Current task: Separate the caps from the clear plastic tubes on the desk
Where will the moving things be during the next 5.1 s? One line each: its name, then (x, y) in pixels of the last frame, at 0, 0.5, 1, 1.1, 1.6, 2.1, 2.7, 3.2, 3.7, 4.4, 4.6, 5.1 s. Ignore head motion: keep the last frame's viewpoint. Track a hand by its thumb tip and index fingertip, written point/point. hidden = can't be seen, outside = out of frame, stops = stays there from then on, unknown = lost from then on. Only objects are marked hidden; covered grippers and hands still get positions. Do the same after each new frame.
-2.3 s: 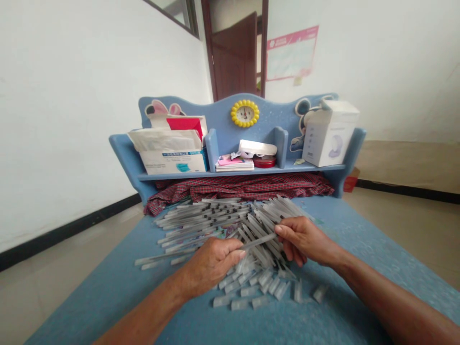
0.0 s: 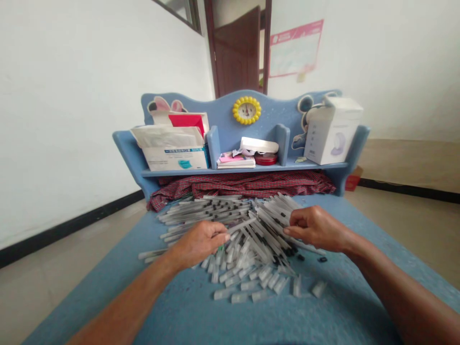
clear plastic pen tube: (236, 228) (255, 253) (324, 272) (328, 241) (270, 213) hidden hidden hidden hidden hidden hidden hidden
left hand: (232, 237)/(225, 249) (243, 267)/(241, 279) (181, 331)/outside (183, 324)/outside (265, 288)/(260, 283) (174, 255)/(179, 255) (208, 246)/(208, 249) (256, 252)/(257, 255) (252, 256)/(257, 260) (251, 253)/(259, 254) stops
right hand: (286, 231)/(297, 237) (271, 256)/(280, 262) (348, 291)/(368, 316) (348, 259)/(357, 275) (275, 220)/(284, 224) (284, 218)/(289, 223) (276, 230)/(282, 241) (271, 239)/(288, 258) (267, 245)/(276, 251) (268, 236)/(280, 251) (266, 243)/(267, 239) (266, 241)/(276, 249)

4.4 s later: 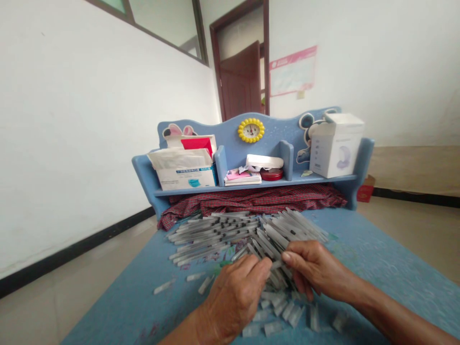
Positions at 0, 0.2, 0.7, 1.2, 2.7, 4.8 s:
clear plastic pen tube: (277, 264) (276, 264) (277, 265) (276, 265) (253, 244) (316, 256)
left hand: (264, 275)/(272, 276) (262, 276)/(270, 277) (265, 275)/(270, 276) (264, 273)/(271, 276) (249, 250)/(253, 248) unknown
right hand: (280, 257)/(294, 273) (278, 265)/(279, 259) (278, 262)/(289, 270) (284, 267)/(288, 266) (307, 217)/(312, 231) (331, 254)/(345, 268)

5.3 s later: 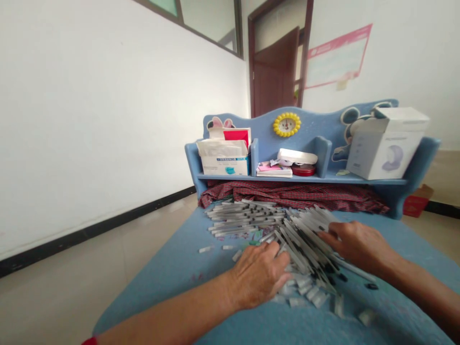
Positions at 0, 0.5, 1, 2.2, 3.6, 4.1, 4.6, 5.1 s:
clear plastic pen tube: hidden hidden (274, 224) (295, 240) (289, 235) (275, 222) (283, 230) (288, 236)
left hand: (286, 275)/(281, 266) (236, 232)/(238, 234) (266, 237)/(266, 239) (285, 247)/(288, 251) (280, 240)/(281, 247) (268, 228)/(268, 235) (276, 236)/(275, 244) (281, 241)/(280, 250)
right hand: (322, 231)/(334, 243) (310, 228)/(322, 242) (313, 229)/(327, 245) (309, 239)/(312, 240) (324, 223)/(329, 218) (342, 222)/(338, 223) (339, 240)/(339, 245) (342, 247)/(339, 248)

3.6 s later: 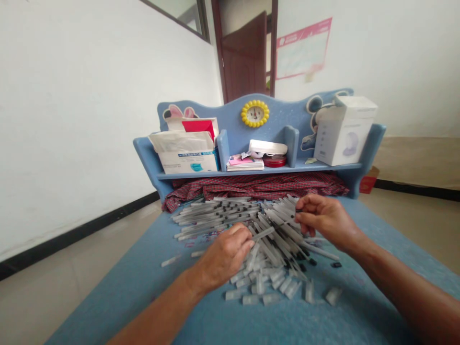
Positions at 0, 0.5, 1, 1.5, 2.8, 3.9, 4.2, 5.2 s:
clear plastic pen tube: (260, 235) (246, 222) (254, 230) (260, 236) (327, 246) hidden hidden hidden
left hand: (251, 242)/(253, 249) (239, 230)/(240, 237) (247, 238)/(247, 247) (252, 243)/(251, 252) (240, 316)/(229, 338) (218, 228)/(219, 229) (209, 230)/(211, 229) (262, 256)/(264, 255)
right hand: (293, 218)/(298, 211) (310, 213)/(307, 215) (309, 231)/(309, 235) (312, 236)/(310, 238) (341, 246)/(354, 266) (299, 214)/(304, 223) (297, 218)/(301, 227) (282, 248)/(294, 266)

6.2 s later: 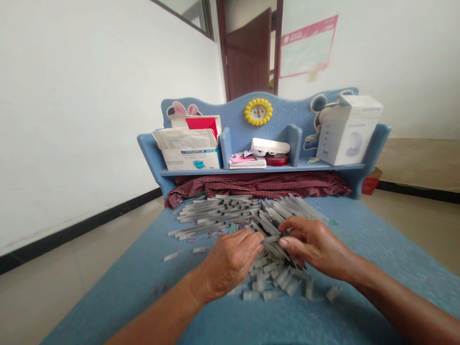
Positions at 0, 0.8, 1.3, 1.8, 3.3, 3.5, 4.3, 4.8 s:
clear plastic pen tube: (270, 241) (271, 243) (269, 262) (264, 256) (246, 232) (248, 236) (274, 250) (276, 247)
left hand: (261, 247)/(264, 249) (262, 250)/(265, 254) (261, 264)/(264, 277) (259, 260)/(261, 273) (248, 238)/(244, 245) (249, 241)/(245, 248) (268, 260)/(273, 264) (256, 253)/(241, 271)
right hand: (278, 242)/(283, 246) (278, 240)/(288, 254) (284, 266)/(282, 264) (287, 252)/(291, 249) (317, 225)/(316, 228) (322, 235)/(319, 238) (282, 255)/(282, 256) (297, 247)/(305, 260)

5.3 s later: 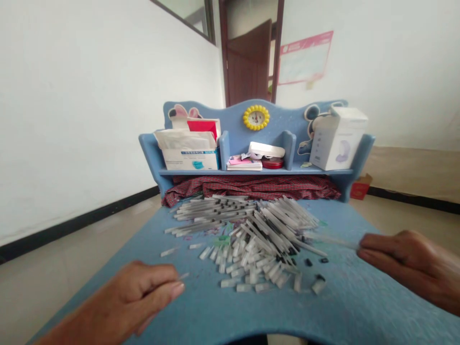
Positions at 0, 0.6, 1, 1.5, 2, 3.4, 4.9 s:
clear plastic pen tube: (333, 241) (278, 216) hidden hidden hidden hidden hidden
clear plastic pen tube: hidden hidden hidden hidden (247, 228) (258, 234) (257, 234)
left hand: (199, 293)/(175, 323) (251, 258)/(243, 255) (204, 229)/(205, 230) (204, 231)/(205, 237) (234, 238)/(236, 239) (249, 243)/(251, 246) (247, 242)/(249, 250)
right hand: (338, 245)/(351, 264) (281, 218)/(292, 224) (287, 215)/(295, 222) (283, 216)/(290, 224) (271, 224)/(281, 240) (267, 228)/(275, 238) (280, 218)/(283, 212)

